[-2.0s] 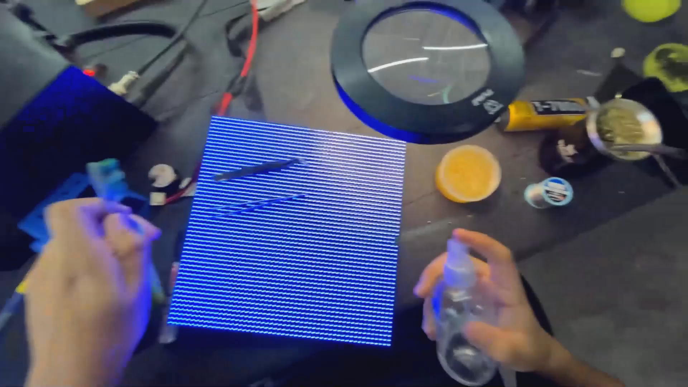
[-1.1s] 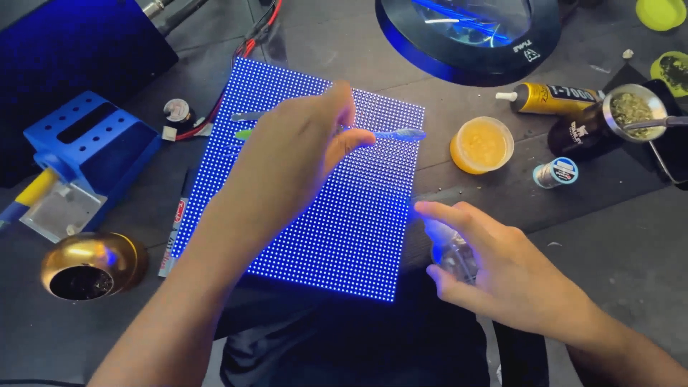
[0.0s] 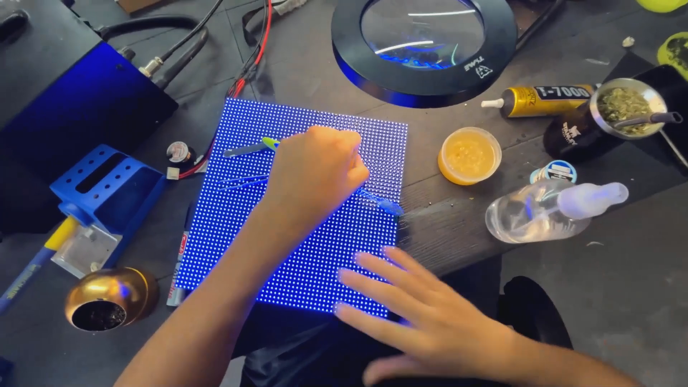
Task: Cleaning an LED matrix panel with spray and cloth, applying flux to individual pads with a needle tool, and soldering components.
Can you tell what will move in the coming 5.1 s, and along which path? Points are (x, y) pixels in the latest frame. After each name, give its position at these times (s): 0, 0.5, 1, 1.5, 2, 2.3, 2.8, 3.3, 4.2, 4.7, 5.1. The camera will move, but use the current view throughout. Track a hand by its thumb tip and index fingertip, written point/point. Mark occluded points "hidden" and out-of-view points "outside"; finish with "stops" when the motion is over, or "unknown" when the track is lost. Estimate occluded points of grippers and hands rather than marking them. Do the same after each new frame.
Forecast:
green and clear toothbrush: (333, 178) (330, 178) (334, 186) (332, 188) (318, 183) (314, 181) (325, 194) (332, 200) (277, 168) (150, 211) (175, 200)
left hand: (357, 154)/(342, 165) (357, 157)/(347, 171) (359, 168)/(350, 177) (358, 166)/(351, 176) (344, 162)/(338, 169) (342, 156)/(338, 164) (349, 176)/(346, 184) (360, 179)/(353, 187) (293, 139)/(284, 146) (166, 207)/(144, 203) (218, 172)/(215, 161)
right hand: (360, 383)/(340, 312) (355, 301)/(337, 286) (359, 292)/(338, 282) (361, 293)/(337, 280) (362, 295)/(338, 282) (358, 298)/(337, 279) (356, 295)/(335, 283) (353, 296)/(336, 283) (350, 307)/(328, 290) (343, 332)/(317, 308) (343, 333)/(321, 309)

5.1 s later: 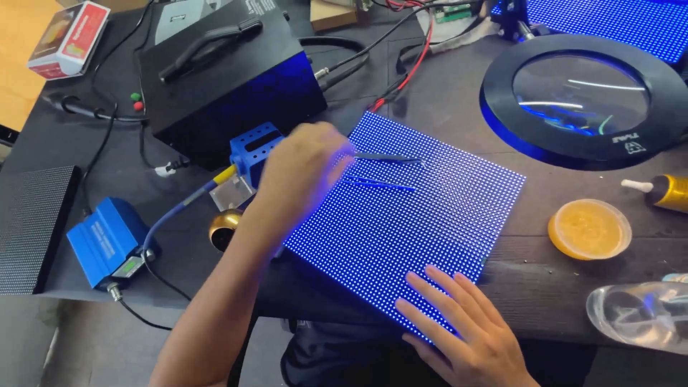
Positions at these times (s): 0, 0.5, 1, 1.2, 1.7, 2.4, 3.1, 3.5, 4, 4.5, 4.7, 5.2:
green and clear toothbrush: (311, 172) (335, 169) stops
silver tweezers: (380, 184) (416, 164) (474, 206) (466, 208) (455, 214) (452, 224) stops
left hand: (353, 160)/(354, 150) (427, 169)/(421, 157) (489, 214)/(493, 210) (486, 221)/(481, 213) (469, 222)/(468, 212) (466, 231)/(463, 221) stops
right hand: (407, 334)/(398, 301) (411, 328)/(411, 295) (416, 312)/(419, 287) (437, 293)/(419, 283) (436, 296)/(412, 281) (439, 306)/(422, 287) (438, 310)/(422, 293) stops

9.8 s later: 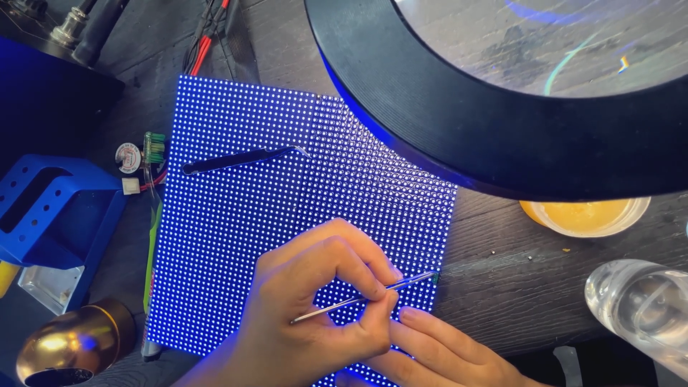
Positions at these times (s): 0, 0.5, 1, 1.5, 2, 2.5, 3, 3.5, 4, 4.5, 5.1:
silver tweezers: (364, 297) (363, 299) (362, 302) (366, 301) (367, 301) (368, 299) (362, 311) stops
left hand: (394, 294)/(377, 298) (394, 294)/(377, 298) (390, 296)/(374, 305) (400, 296)/(380, 307) (401, 301)/(380, 306) (401, 299)/(379, 303) (397, 308)/(374, 315) (397, 311)/(374, 321) (394, 309)/(371, 318) (398, 309)/(376, 316) (399, 310)/(377, 317)
right hand: outside/(373, 360) outside/(374, 357) (402, 384)/(371, 356) (387, 386)/(350, 369) (393, 383)/(364, 360) (388, 381)/(347, 368) outside/(361, 372) outside/(361, 384) outside/(364, 380) outside/(361, 378) outside/(361, 374)

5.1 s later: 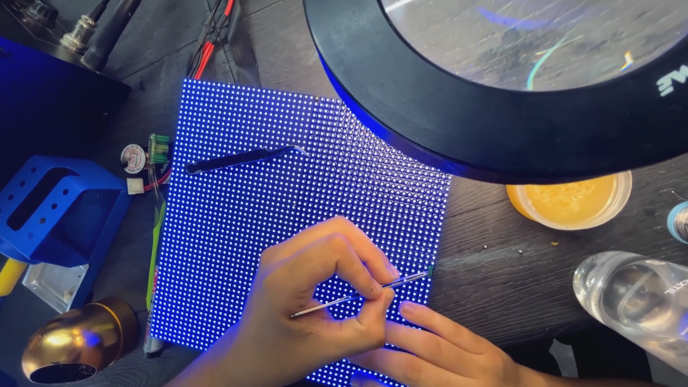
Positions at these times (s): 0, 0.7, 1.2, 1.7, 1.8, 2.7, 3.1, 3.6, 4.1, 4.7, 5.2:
clear spray bottle: (639, 300) (639, 300) (639, 300) (639, 300) (639, 300) (639, 300) (639, 300) (639, 300) (639, 300) outside outside
silver tweezers: (360, 293) (360, 293) (358, 293) (360, 296) (361, 296) (361, 293) (359, 295) outside (334, 375) (310, 289) (322, 290)
left hand: (393, 293)/(372, 298) (392, 295)/(369, 295) (392, 295)/(369, 295) (395, 297)/(372, 298) (394, 295)/(374, 296) (391, 293)/(374, 295) (391, 293)/(373, 295) outside (373, 358)/(379, 369) (377, 287)/(355, 254) (379, 284)/(358, 251)
right hand: outside/(359, 360) outside/(358, 359) (393, 386)/(358, 358) (395, 385)/(360, 358) outside/(358, 361) outside/(352, 370) outside/(349, 378) (434, 360)/(447, 314) outside/(447, 382) outside unknown

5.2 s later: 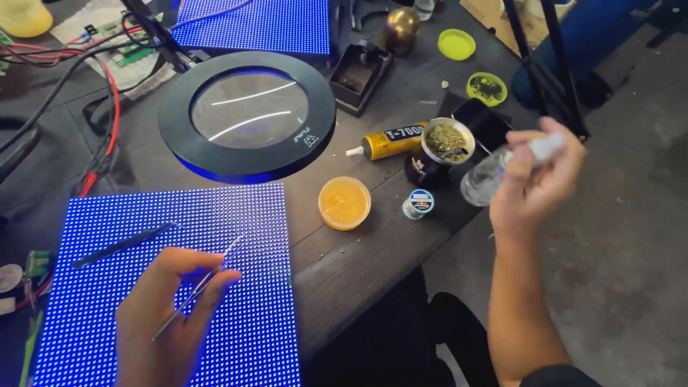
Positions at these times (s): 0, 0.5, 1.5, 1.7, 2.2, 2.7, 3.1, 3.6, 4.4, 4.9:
clear spray bottle: (505, 170) (487, 182) (487, 182) (487, 182) (487, 182) (487, 182) (487, 182) (487, 182) hidden hidden
silver tweezers: (198, 290) (208, 289) (282, 282) (282, 281) (277, 280) (280, 281) (268, 278) (237, 290) (266, 271) (265, 270)
round tub of amber flux: (344, 203) (344, 203) (323, 267) (320, 268) (317, 267) (313, 266) (311, 265) (335, 199) (323, 191) (323, 191)
left hand: (236, 275)/(219, 259) (236, 279)/(232, 254) (278, 304)/(274, 311) (280, 303)/(278, 289) (274, 304)/(270, 306) (275, 311)/(273, 309) (246, 307)/(269, 301) (247, 300)/(234, 292) (268, 290)/(265, 294) (261, 284)/(259, 293)
right hand: (528, 148)/(545, 128) (342, 249)/(360, 186) (303, 299)/(324, 237) (295, 298)/(322, 238) (301, 301)/(322, 238) (301, 304)/(321, 239) (301, 308)/(322, 235) (327, 222)/(353, 170) (314, 290)/(344, 303) (302, 294)/(333, 307)

